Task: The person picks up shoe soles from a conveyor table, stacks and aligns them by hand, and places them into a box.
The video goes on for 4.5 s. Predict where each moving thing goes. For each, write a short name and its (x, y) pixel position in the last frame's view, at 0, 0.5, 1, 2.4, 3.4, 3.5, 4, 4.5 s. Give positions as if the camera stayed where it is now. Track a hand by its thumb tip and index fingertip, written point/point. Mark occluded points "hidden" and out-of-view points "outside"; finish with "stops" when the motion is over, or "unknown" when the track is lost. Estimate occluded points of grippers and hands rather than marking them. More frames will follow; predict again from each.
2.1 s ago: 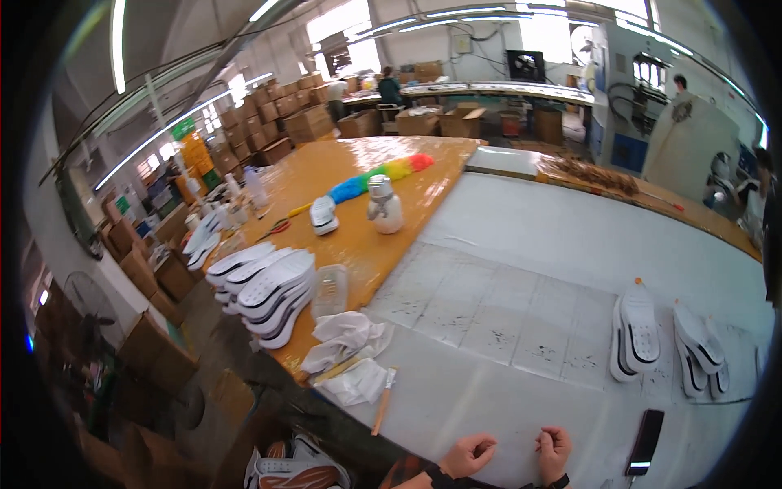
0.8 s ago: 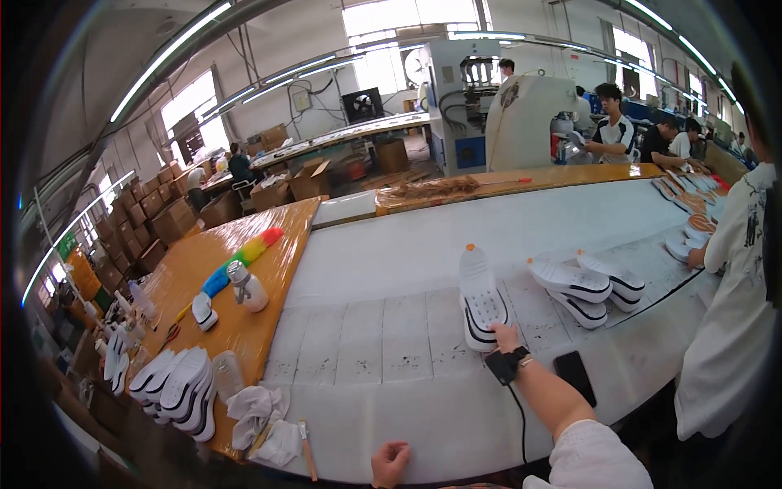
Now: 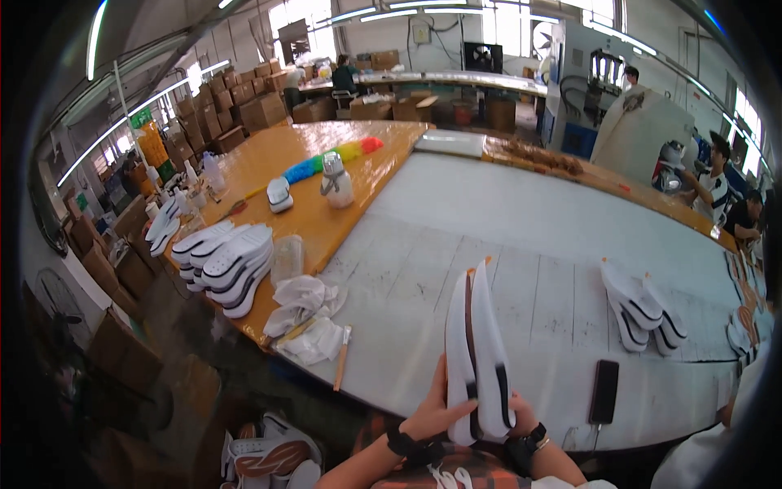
pair of white shoe soles: (477, 355) (489, 346) (416, 371) (418, 408) (275, 438) (253, 448) hidden hidden
left hand: (472, 402)/(445, 353) (431, 366)/(443, 348) (407, 381)/(426, 378) (396, 443)/(392, 392) (269, 452)/(274, 446) (249, 451)/(260, 446) (266, 372)/(271, 374) (283, 339)/(289, 348)
right hand: (502, 401)/(486, 387) (508, 403)/(507, 363) (484, 417)/(477, 387) (470, 403)/(470, 368) (464, 417)/(455, 417) (469, 411)/(460, 409) (434, 388)/(424, 386) (468, 373)/(460, 369)

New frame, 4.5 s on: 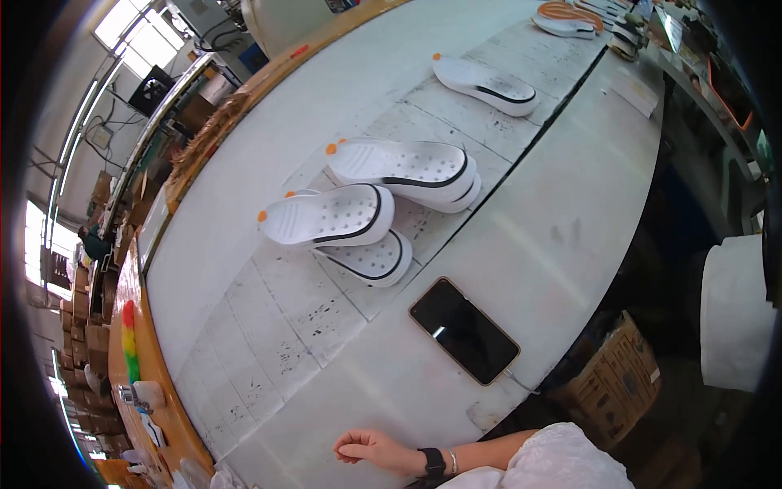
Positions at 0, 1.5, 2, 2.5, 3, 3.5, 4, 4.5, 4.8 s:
pair of white shoe soles: (407, 170) (407, 170) (389, 167) (326, 300) (317, 430) (315, 448) (325, 466) (324, 478) (313, 485)
white shoe soles with black stripe: (332, 224) (332, 224) (332, 224) (332, 224) (332, 224) (255, 304) (342, 409) (355, 396) (356, 412)
left hand: outside outside outside (321, 480)/(309, 464) (337, 486)/(324, 463) (323, 488)/(309, 463) (339, 480)/(319, 452) (332, 488)/(319, 450) outside
right hand: (341, 451)/(333, 454) (427, 337)/(415, 319) (429, 188)/(430, 174) (433, 354)/(422, 318) (364, 197)/(367, 192) (345, 340)/(330, 342) (389, 449)/(366, 427) (393, 413)/(376, 412) (406, 444)/(382, 437)

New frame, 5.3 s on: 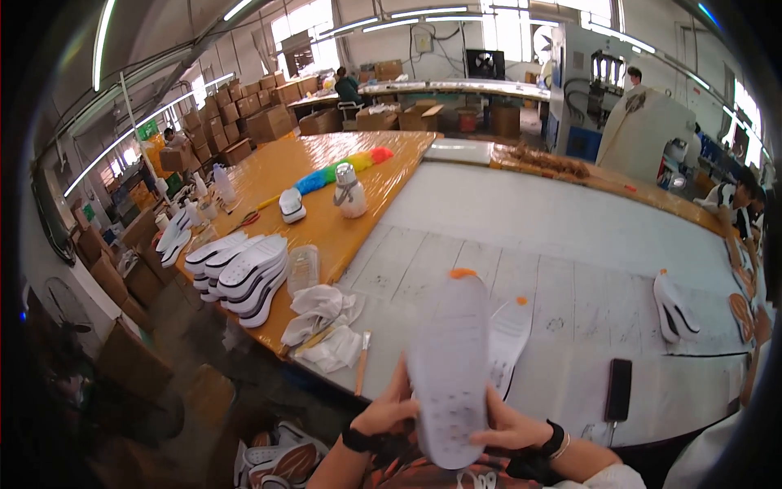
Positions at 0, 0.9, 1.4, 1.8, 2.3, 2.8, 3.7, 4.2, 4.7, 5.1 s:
pair of white shoe soles: (450, 369) (441, 369) (430, 380) (419, 367) outside outside hidden hidden hidden hidden
white shoe soles with black stripe: (507, 342) (507, 342) (507, 342) (507, 342) (507, 342) (507, 342) (493, 349) (507, 337) (497, 361) (511, 354)
white shoe sole with orange tread: hidden (387, 397) (367, 398) (362, 402) (332, 410) (272, 466) hidden hidden hidden hidden
pair of white shoe soles: (673, 307) (673, 307) (673, 307) (673, 307) (673, 307) (673, 307) (673, 307) (636, 296) (557, 316) (496, 346)
left hand: (418, 402)/(416, 360) (372, 376)/(406, 358) (368, 381)/(406, 366) (359, 400)/(377, 388) (323, 420)/(336, 407) outside/(264, 488) (447, 396)/(449, 380) (456, 398)/(457, 382) (455, 375)/(462, 373) (477, 366)/(489, 358)
right hand: (473, 435)/(470, 381) (470, 441)/(468, 385) (477, 430)/(463, 384) (518, 377)/(488, 368) (439, 432)/(421, 411) (453, 428)/(441, 424) (666, 342)/(666, 340) (636, 319)/(641, 326) (580, 353)/(557, 350) (517, 378)/(513, 371)

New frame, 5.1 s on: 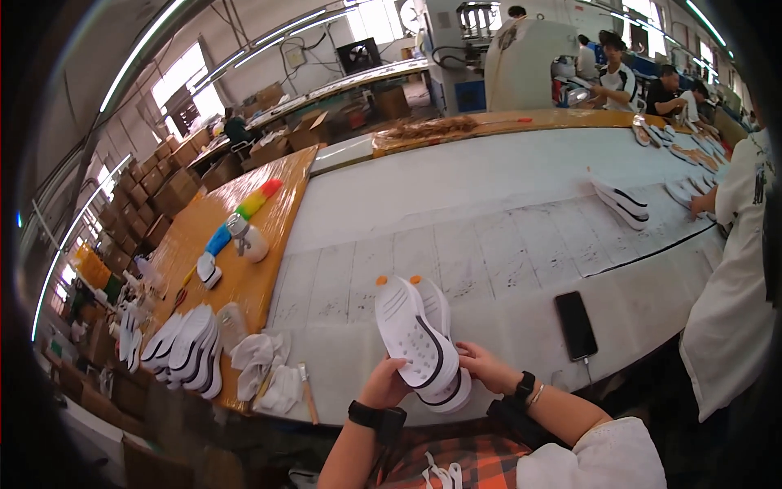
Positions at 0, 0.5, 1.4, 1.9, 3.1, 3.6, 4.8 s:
white shoe soles with black stripe: (437, 336) (422, 366) (425, 378) (429, 383) (393, 388) (373, 383) (358, 401)
pair of white shoe soles: (413, 336) (382, 379) (375, 391) (394, 389) (389, 365) (361, 366) (305, 416)
left hand: (403, 362)/(417, 349) (364, 398)/(378, 388) (377, 410)/(379, 399) (371, 414)/(375, 395) (386, 386)/(339, 359) (379, 397)/(322, 363) (345, 404)/(344, 381)
right hand: (452, 358)/(451, 350) (439, 409)/(428, 355) (441, 411)/(421, 372) (445, 403)/(420, 371) (417, 395)/(408, 350) (420, 409)/(404, 363) (430, 393)/(409, 380)

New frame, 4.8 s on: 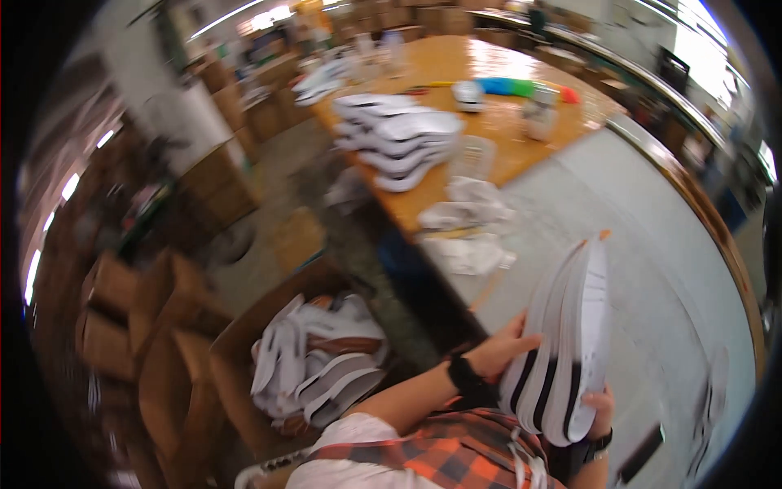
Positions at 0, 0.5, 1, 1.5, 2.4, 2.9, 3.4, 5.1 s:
white shoe soles with black stripe: (538, 342) (354, 342) hidden hidden hidden hidden hidden hidden
pair of white shoe soles: (568, 340) (335, 332) hidden hidden hidden hidden hidden hidden
left hand: (540, 339)/(543, 315) (308, 350)/(333, 329) (357, 316)/(366, 313) (569, 377)/(569, 377) (557, 381)/(557, 376) (556, 384)/(553, 379) (554, 381)/(549, 377) (553, 384)/(545, 381)
right hand: (585, 398)/(579, 370) (494, 379)/(480, 363) (539, 373)/(530, 366) (583, 377)/(577, 373) (566, 374)/(562, 370) (594, 372)/(593, 364) stops

